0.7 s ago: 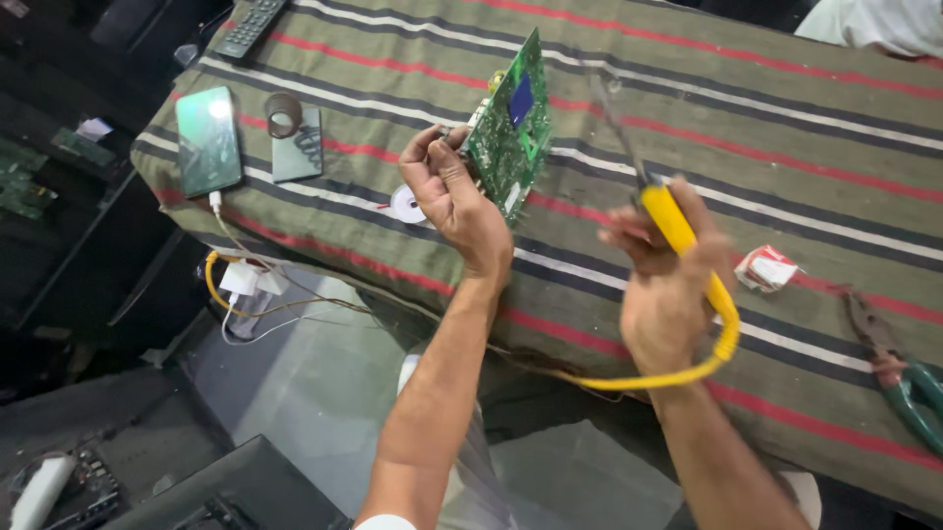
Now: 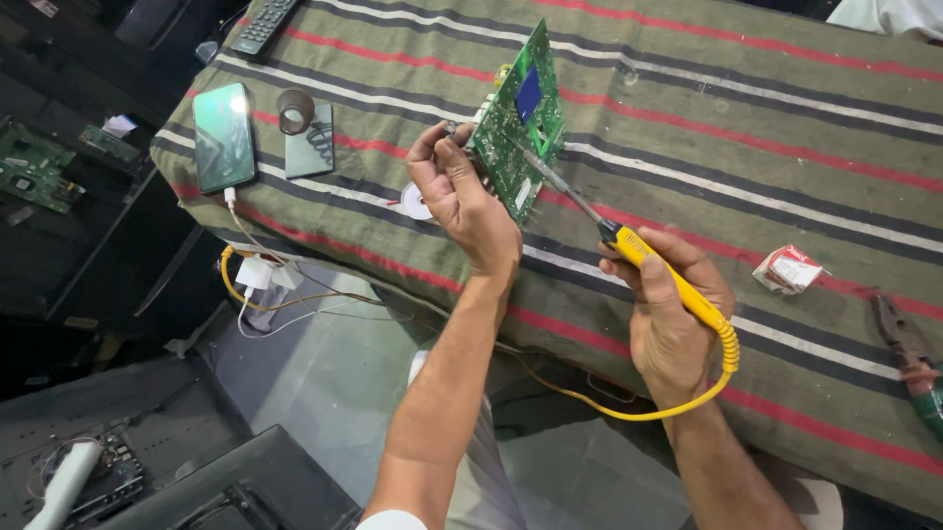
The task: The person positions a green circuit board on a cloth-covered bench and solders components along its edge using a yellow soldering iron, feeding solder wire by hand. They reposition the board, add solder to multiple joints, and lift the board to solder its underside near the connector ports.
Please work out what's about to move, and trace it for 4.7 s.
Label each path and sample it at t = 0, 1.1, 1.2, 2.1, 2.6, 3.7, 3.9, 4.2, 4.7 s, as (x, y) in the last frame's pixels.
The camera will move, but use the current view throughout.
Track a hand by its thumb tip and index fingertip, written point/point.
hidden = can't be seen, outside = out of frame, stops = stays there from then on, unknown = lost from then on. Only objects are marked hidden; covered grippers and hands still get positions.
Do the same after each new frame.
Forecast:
green circuit board: (520, 124) (542, 130) (543, 132) (555, 134) (610, 129) (657, 117) (667, 116) (609, 145) (529, 136)
yellow soldering iron: (625, 241) (653, 255) (658, 255) (688, 260) (792, 238) (878, 213) (866, 221) (751, 267) (642, 256)
small dark capacitor: (449, 128) (502, 142) (503, 144) (533, 152) hidden hidden hidden hidden (475, 131)
left hand: (444, 147)/(444, 128) (490, 158)/(486, 139) (496, 157)/(491, 138) (522, 164)/(519, 142) (600, 162)/(598, 140) (668, 152)/(668, 127) (634, 128)/(644, 106) (558, 142)/(568, 127) (463, 147)/(472, 129)
right hand: (654, 260)/(645, 234) (678, 276)/(671, 249) (683, 275)/(678, 250) (720, 279)/(713, 257) (838, 246)/(810, 238) (936, 200)/(888, 196) (926, 223)/(881, 217) (795, 286)/(779, 261) (662, 277)/(658, 253)

